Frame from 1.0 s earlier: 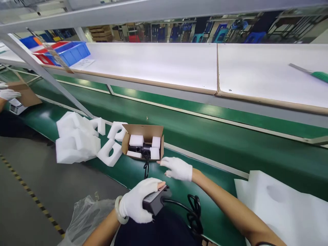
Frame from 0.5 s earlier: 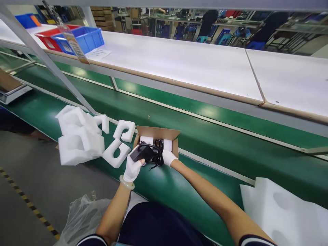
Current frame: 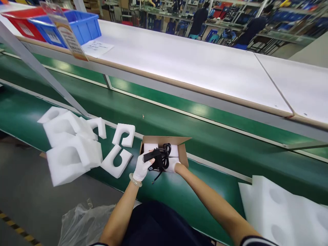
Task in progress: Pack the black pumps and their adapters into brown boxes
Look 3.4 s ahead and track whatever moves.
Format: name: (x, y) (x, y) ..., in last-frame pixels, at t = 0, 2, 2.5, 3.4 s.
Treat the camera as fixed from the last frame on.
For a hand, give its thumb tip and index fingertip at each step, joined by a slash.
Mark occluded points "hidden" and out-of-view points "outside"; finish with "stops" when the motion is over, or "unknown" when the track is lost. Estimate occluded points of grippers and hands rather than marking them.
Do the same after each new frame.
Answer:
brown cardboard box: (165, 152) (158, 156) (170, 148) (176, 139)
black pump with foam ends: (161, 159) (161, 159) (159, 155) (167, 149)
black power adapter with cable: (153, 156) (159, 148) (164, 146) (169, 144)
left hand: (155, 158)/(154, 150) (157, 152)/(154, 146) (161, 169)/(162, 170) (162, 159)/(162, 158)
right hand: (158, 152)/(158, 151) (165, 156)/(160, 144) (163, 156)/(160, 144) (169, 158)/(166, 159)

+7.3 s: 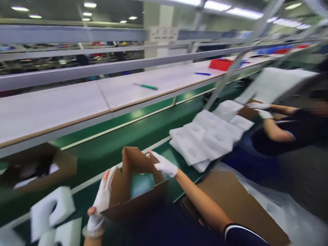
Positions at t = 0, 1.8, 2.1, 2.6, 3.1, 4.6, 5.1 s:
brown cardboard box: (134, 184) (129, 190) (129, 189) (135, 185) (135, 191) (132, 180) (126, 175)
right hand: (149, 167)/(145, 150) (109, 210)/(119, 203) (116, 199)/(126, 200) (146, 154)/(144, 147) (143, 166)/(138, 163) (141, 176)/(142, 175) (139, 150)/(137, 145)

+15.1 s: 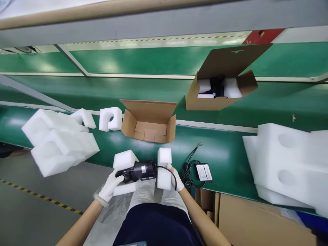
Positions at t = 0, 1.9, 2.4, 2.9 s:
black pump: (139, 172) (138, 158) (140, 161) (139, 159)
white U-shaped foam insert: (126, 171) (132, 160) stops
left hand: (126, 173)/(126, 167) (161, 171)/(159, 157) (165, 173)/(158, 158) (158, 175)/(160, 176)

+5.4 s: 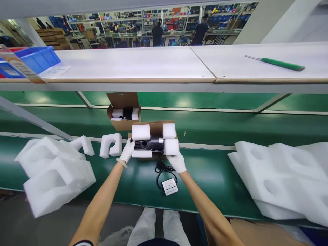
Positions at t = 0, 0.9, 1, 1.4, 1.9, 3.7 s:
black pump: (151, 144) (153, 150) (152, 154) (148, 167) stops
black power adapter with cable: (170, 187) (170, 187) (170, 187) (169, 187) (188, 213) (130, 166)
white U-shaped foam insert: (141, 140) (143, 145) (142, 149) (138, 165) (138, 165) hidden
white foam end cap: hidden (165, 144) (164, 148) (162, 159) stops
left hand: (135, 139)/(133, 136) (144, 153)/(145, 144) (143, 158)/(144, 148) (175, 209)/(171, 196) (187, 224)/(185, 202) (133, 166)/(138, 158)

